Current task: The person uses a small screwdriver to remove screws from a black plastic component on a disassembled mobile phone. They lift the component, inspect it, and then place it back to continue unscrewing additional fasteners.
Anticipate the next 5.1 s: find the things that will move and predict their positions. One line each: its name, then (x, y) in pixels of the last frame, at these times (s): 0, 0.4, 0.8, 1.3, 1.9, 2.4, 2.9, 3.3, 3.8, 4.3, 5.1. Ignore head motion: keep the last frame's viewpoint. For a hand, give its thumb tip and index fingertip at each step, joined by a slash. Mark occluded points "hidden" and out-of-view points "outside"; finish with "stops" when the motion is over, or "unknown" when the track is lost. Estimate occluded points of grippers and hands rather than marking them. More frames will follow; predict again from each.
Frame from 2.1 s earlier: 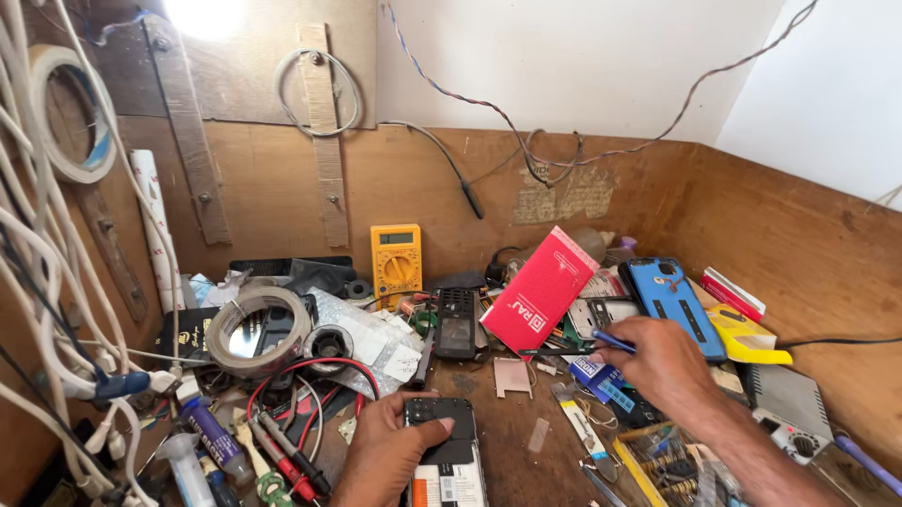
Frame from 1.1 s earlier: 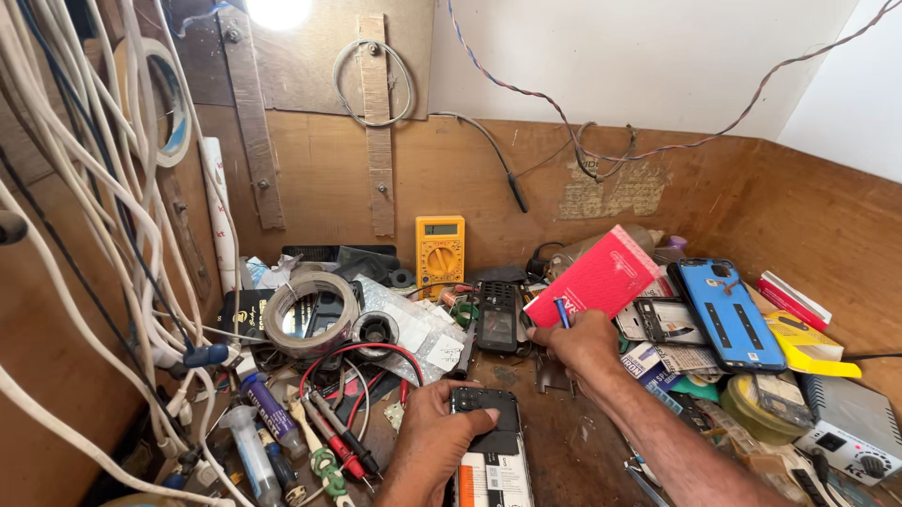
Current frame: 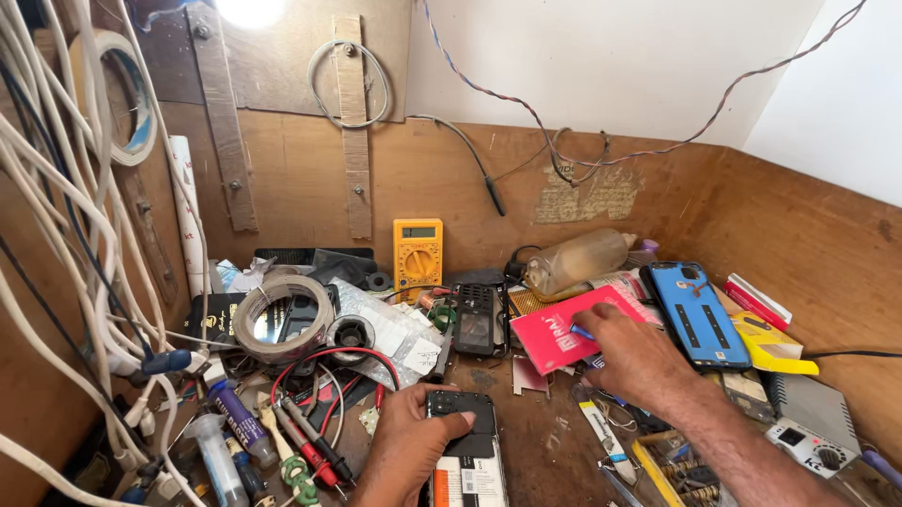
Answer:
small blue screwdriver: (585, 334) (647, 277) (664, 284) (551, 343) (617, 324) (550, 353) (532, 351) (537, 352) (534, 356) (512, 387) (512, 391)
red RAJ packet: (578, 328) (601, 242) (679, 271) stops
small square metal plate: (528, 375) (528, 375) (528, 375) (527, 369) (590, 368) hidden hidden hidden hidden (580, 380) (580, 380)
left hand: (469, 421)/(458, 395) (469, 420)/(460, 394) (471, 414)/(459, 394) (471, 412)/(458, 392) (470, 413)/(460, 392) (471, 411)/(461, 389) (471, 407)/(463, 387) (473, 409)/(464, 385) (467, 407)/(456, 385) (464, 400)/(459, 385) (461, 398)/(452, 382)
right hand: (584, 382)/(577, 318) (642, 282)/(638, 252) (673, 311)/(667, 275) (534, 390)/(541, 359) (590, 350)/(602, 347) (529, 374)/(536, 365) (511, 375)/(535, 370) (514, 377)/(539, 376) (512, 372)/(523, 377) (490, 403)/(484, 399) (491, 410)/(488, 406)

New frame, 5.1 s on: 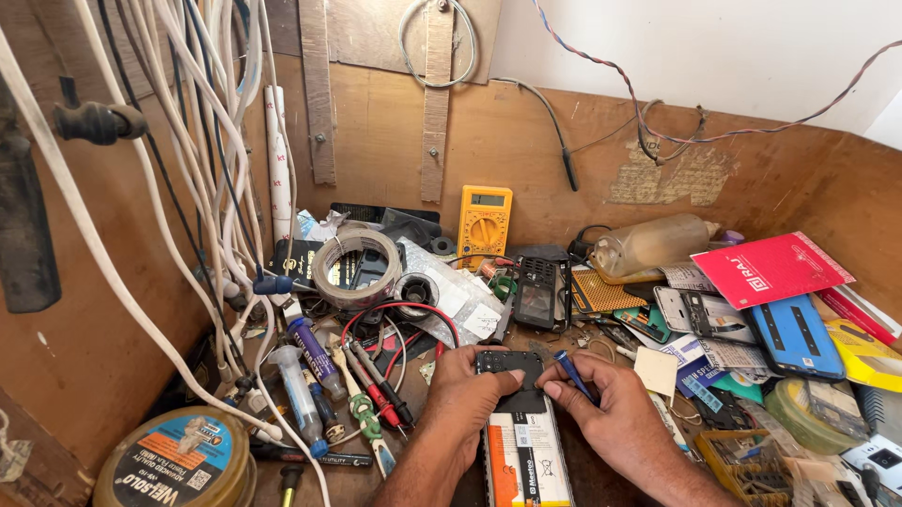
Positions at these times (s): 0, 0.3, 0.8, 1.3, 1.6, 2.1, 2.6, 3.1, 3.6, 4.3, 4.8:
small blue screwdriver: (574, 375) (581, 371) (577, 372) (646, 310) (609, 351) (599, 364) (599, 365) (589, 366) (567, 358) stops
right hand: (550, 391)/(546, 386) (554, 386)/(546, 382) (548, 386)/(544, 384) (622, 323)/(611, 320) (612, 354)/(619, 333) (600, 371)/(614, 334) (598, 374)/(612, 339) (579, 368)/(594, 343) (548, 358)/(568, 340) (553, 364)/(562, 333) (547, 361)/(568, 340)

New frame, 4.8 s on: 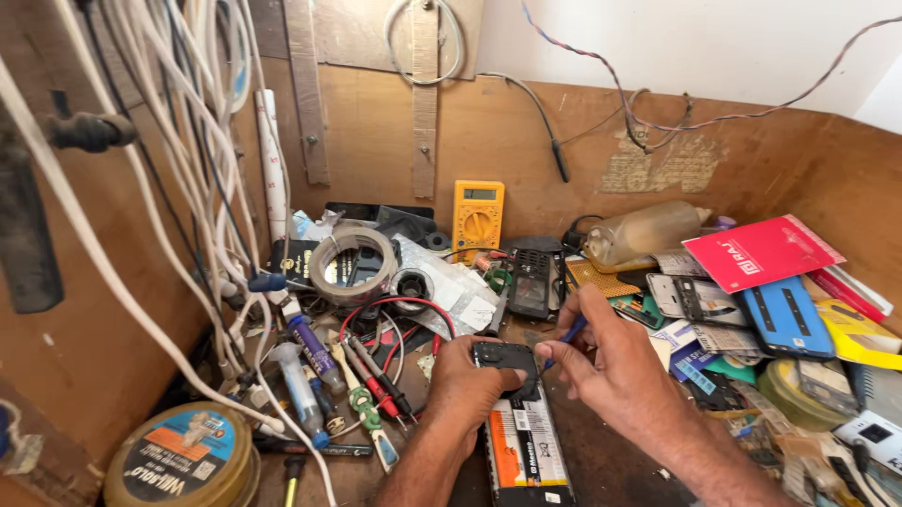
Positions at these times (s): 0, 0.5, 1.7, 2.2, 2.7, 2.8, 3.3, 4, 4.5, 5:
small blue screwdriver: (565, 341) (564, 340) (578, 334) (570, 338) (575, 341) (572, 340) (574, 343) (574, 344) (585, 341) (588, 337)
left hand: (523, 379)/(508, 352) (521, 376)/(505, 352) (488, 332)/(507, 349) (516, 375)/(508, 352) (512, 379)/(513, 355) (513, 380)/(512, 355) (508, 381)/(501, 349) (508, 384)/(497, 354) (504, 410)/(515, 348) (511, 408)/(519, 356)
right hand: (543, 347)/(563, 326) (548, 349)/(558, 322) (558, 338)/(584, 292) (559, 352)/(580, 290) (556, 355)/(586, 298) (556, 350)/(585, 296) (565, 355)/(587, 298) (557, 358)/(586, 302) (574, 350)/(605, 293) (576, 352)/(603, 296)

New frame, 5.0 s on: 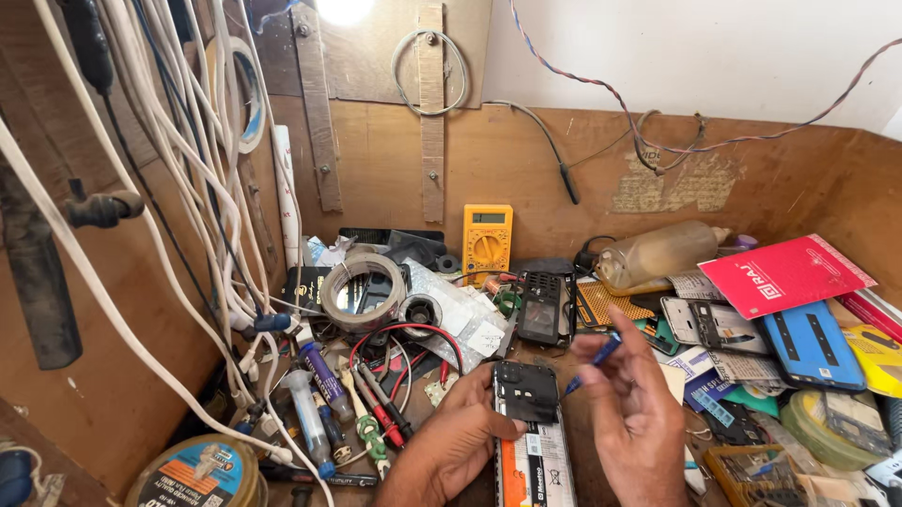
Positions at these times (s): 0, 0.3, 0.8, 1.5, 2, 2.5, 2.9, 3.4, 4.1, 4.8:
small blue screwdriver: (595, 362) (600, 365) (593, 367) (596, 366) (620, 366) (624, 368) (602, 361) (547, 352) (542, 351) (530, 373)
left hand: (518, 431)/(527, 378) (519, 432)/(526, 380) (520, 391)/(530, 375) (519, 392)/(527, 377) (518, 429)/(524, 380) (520, 427)/(528, 376) (521, 429)/(528, 371) stops
right hand: (584, 377)/(611, 320) (600, 368)/(617, 319) (586, 373)/(610, 321) (586, 377)/(616, 320) (614, 377)/(655, 320) (619, 376)/(664, 324) (585, 375)/(638, 314) (533, 371)/(568, 307) (532, 368)/(566, 305) (520, 395)/(524, 384)

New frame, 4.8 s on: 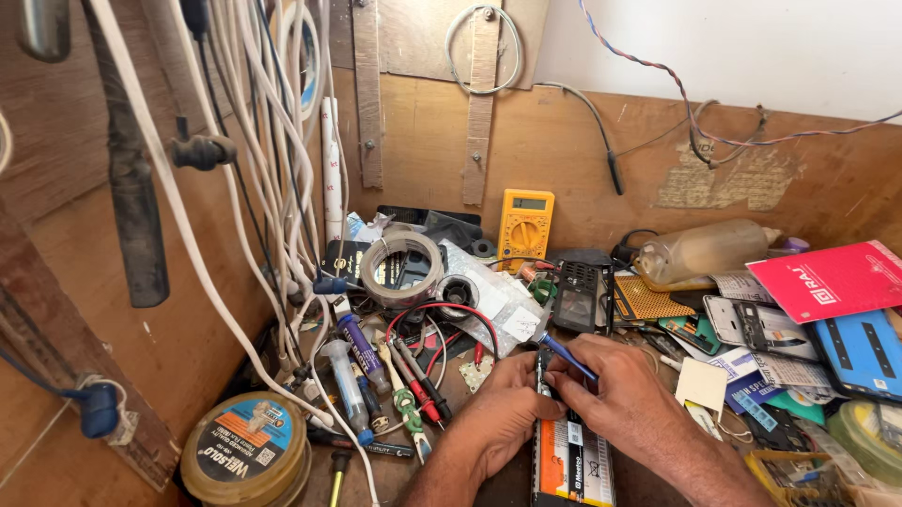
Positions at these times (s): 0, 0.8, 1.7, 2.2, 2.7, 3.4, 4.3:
small blue screwdriver: (568, 358) (639, 323) (610, 319) (605, 319) (593, 321) (597, 324) (601, 328)
left hand: (562, 414)/(570, 364) (563, 377)/(577, 359) (563, 376)/(570, 354) (558, 375)/(559, 355) (560, 380)/(568, 359) stops
right hand: (557, 379)/(561, 369) (635, 321)/(620, 313) (602, 325)/(631, 279) (594, 325)/(625, 280) (579, 335)/(605, 279) (572, 337)/(609, 280) (578, 348)/(614, 290)

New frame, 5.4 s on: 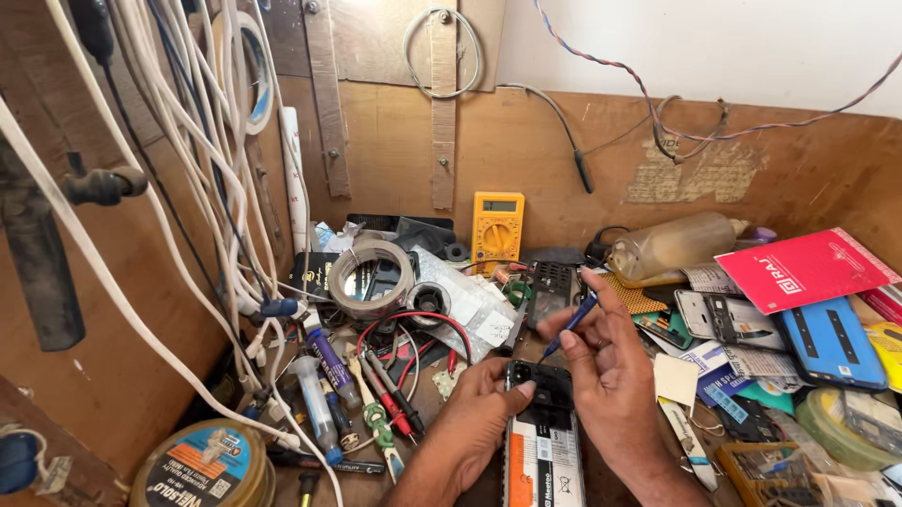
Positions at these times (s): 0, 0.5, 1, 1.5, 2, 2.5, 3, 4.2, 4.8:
small blue screwdriver: (569, 325) (568, 327) (567, 330) (568, 329) (575, 327) (568, 326) (620, 321) (582, 364) (595, 346)
left hand: (535, 387)/(540, 368) (534, 412)/(535, 369) (534, 413)/(531, 369) (535, 417)/(535, 369) (531, 414)/(527, 371) (532, 413)/(530, 372) (533, 414)/(536, 373) (495, 339)/(537, 352) (506, 359)/(534, 366)
right hand: (559, 340)/(584, 278) (559, 325)/(580, 275) (570, 328)/(583, 278) (561, 327)/(581, 278) (574, 329)/(588, 278) (560, 332)/(585, 278) (618, 325)/(650, 272) (554, 403)/(560, 357) (569, 367)/(569, 362)

